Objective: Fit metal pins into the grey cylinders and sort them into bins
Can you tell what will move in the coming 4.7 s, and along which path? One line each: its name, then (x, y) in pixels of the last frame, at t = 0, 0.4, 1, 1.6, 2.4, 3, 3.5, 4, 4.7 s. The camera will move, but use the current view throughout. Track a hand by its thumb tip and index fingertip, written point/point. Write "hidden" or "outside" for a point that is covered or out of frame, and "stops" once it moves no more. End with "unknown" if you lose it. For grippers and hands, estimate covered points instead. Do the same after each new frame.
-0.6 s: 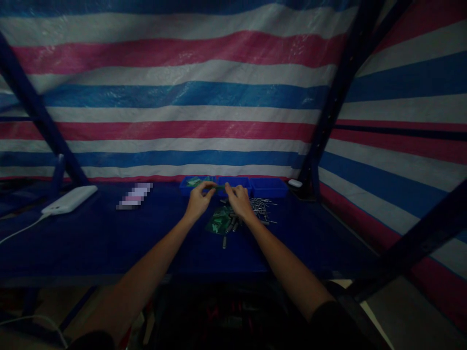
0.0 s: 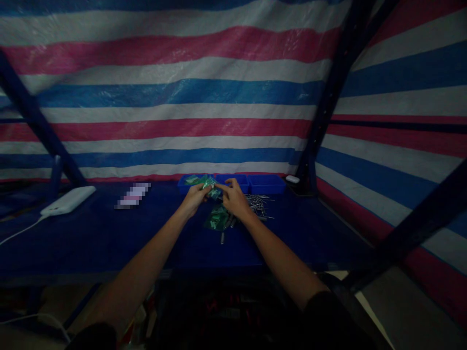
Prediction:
green plastic packet: (211, 188) (207, 184) (203, 178) (196, 180) (196, 180) (196, 180) hidden hidden hidden
green plastic packet: hidden (218, 216) (218, 216) (222, 196) (216, 190) (179, 173) (203, 177) (198, 180) (198, 180)
green plastic packet: hidden hidden hidden (216, 223) (216, 223) (216, 223) (216, 223) (218, 223) (223, 196)
right hand: (225, 194)/(215, 185) (222, 191)/(219, 185) (213, 211)/(214, 198) (226, 192)/(220, 186) (220, 191)/(214, 188) (213, 196)/(209, 191) (211, 211)/(212, 205) (216, 215)/(210, 202) (224, 195)/(219, 195)

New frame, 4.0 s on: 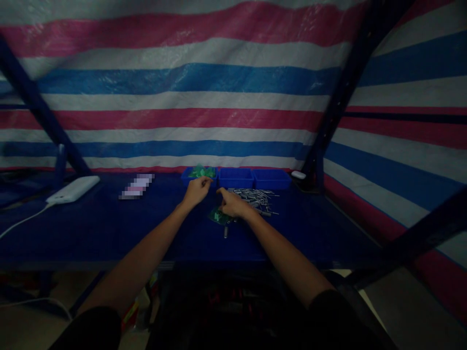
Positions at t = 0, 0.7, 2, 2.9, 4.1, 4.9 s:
green plastic packet: (221, 216) (226, 190) (195, 167) (201, 170) stops
grey cylinder: hidden hidden hidden hidden (222, 188) (251, 176)
left hand: (209, 182)/(212, 183) (213, 176)/(217, 183) (192, 167)/(192, 169) (194, 168)/(196, 171) (221, 182)/(221, 192) (227, 199)/(228, 198)
right hand: (219, 208)/(214, 195) (228, 189)/(222, 188) (218, 191)/(215, 182) (216, 192)/(217, 188) (225, 192)/(223, 187) (253, 178)/(251, 175)

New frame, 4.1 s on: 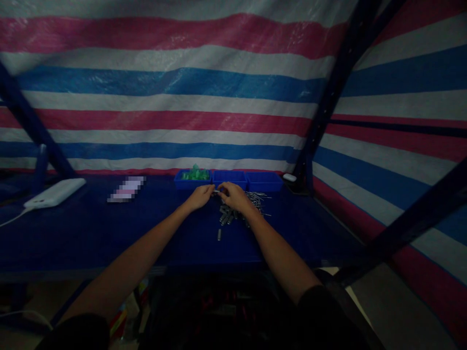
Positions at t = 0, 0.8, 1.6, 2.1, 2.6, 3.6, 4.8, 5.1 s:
grey cylinder: (217, 192) (245, 179) (245, 179) hidden hidden hidden hidden hidden
grey cylinder: hidden hidden hidden (220, 193) (223, 187) (240, 180) hidden hidden
left hand: (216, 186)/(215, 195) (222, 203)/(223, 201) (216, 195)/(221, 194) (218, 191)/(219, 188) (221, 190)/(220, 185) (219, 197)/(220, 196) (219, 196)/(216, 195) (216, 188)/(216, 194)
right hand: (219, 195)/(217, 191) (247, 182)/(245, 179) (247, 181)/(246, 179) (237, 184)/(237, 176) (226, 186)/(227, 191) (239, 181)/(242, 177) (243, 178)/(246, 179) (233, 184)/(235, 180)

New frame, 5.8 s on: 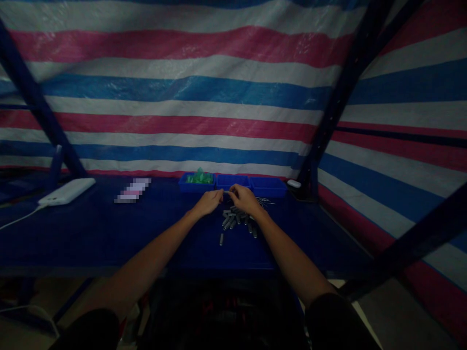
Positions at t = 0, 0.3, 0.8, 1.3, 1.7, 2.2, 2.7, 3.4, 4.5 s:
grey cylinder: (226, 192) (240, 181) hidden hidden hidden hidden hidden hidden hidden
grey cylinder: hidden hidden hidden (224, 198) (231, 187) hidden hidden hidden hidden
grey cylinder: hidden hidden hidden hidden hidden (223, 214) (222, 195) (240, 183) hidden
left hand: (223, 190)/(222, 202) (227, 212)/(225, 209) (223, 207)/(228, 208) (221, 196)/(219, 204) (226, 202)/(222, 209) (221, 215)/(224, 212) (220, 191)/(218, 203) (226, 208)/(224, 209) (229, 217)/(231, 214)
right hand: (229, 193)/(229, 193) (243, 181)/(242, 184) (240, 187)/(240, 186) (224, 203)/(222, 193) (235, 186)/(234, 189) (238, 185)/(241, 179) (222, 199)/(219, 196) (239, 187)/(241, 183) (248, 181)/(252, 183)

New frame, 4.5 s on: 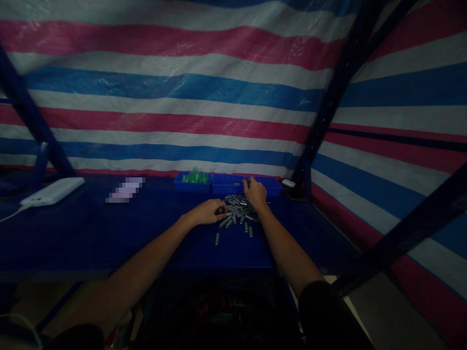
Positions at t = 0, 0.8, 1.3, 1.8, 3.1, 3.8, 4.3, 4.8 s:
grey cylinder: hidden (218, 196) (234, 179) hidden hidden hidden hidden hidden
grey cylinder: hidden hidden hidden hidden (223, 206) (226, 188) (231, 184) hidden
grey cylinder: hidden hidden hidden hidden hidden hidden (219, 212) (218, 193)
left hand: (225, 216)/(227, 214) (215, 191)/(214, 201) (224, 208)/(227, 204) (221, 202)/(220, 204) (223, 208)/(224, 208) (228, 209)/(224, 212) (219, 215)/(220, 212) (216, 186)/(217, 198)
right hand: (244, 181)/(248, 183) (221, 199)/(218, 194) (234, 180)/(236, 183) (230, 189)/(231, 188) (228, 190)/(229, 191) (227, 187)/(228, 194) (237, 182)/(239, 179) (222, 198)/(219, 193)

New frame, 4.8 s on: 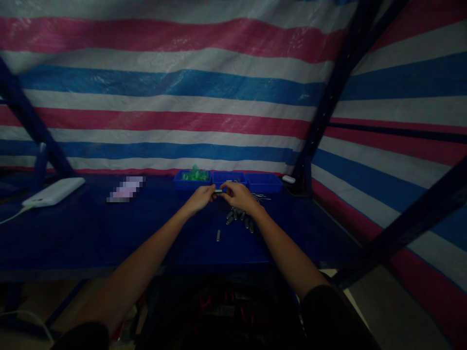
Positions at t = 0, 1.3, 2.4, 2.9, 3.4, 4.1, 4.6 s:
grey cylinder: (218, 235) (218, 235) (218, 235) (218, 235) (221, 209) (231, 183) (229, 181)
grey cylinder: hidden hidden (219, 194) (226, 183) (229, 181) hidden hidden
left hand: (216, 184)/(217, 196) (217, 193)/(218, 202) (218, 194)/(218, 202) (217, 229)/(226, 225) (221, 209)/(220, 212) (225, 207)/(231, 206) (228, 206)/(230, 204)
right hand: (222, 195)/(219, 190) (222, 198)/(219, 191) (222, 192)/(220, 184) (228, 182)/(229, 187) (232, 181)/(233, 181) (233, 182)/(233, 187) (233, 181)/(233, 183)

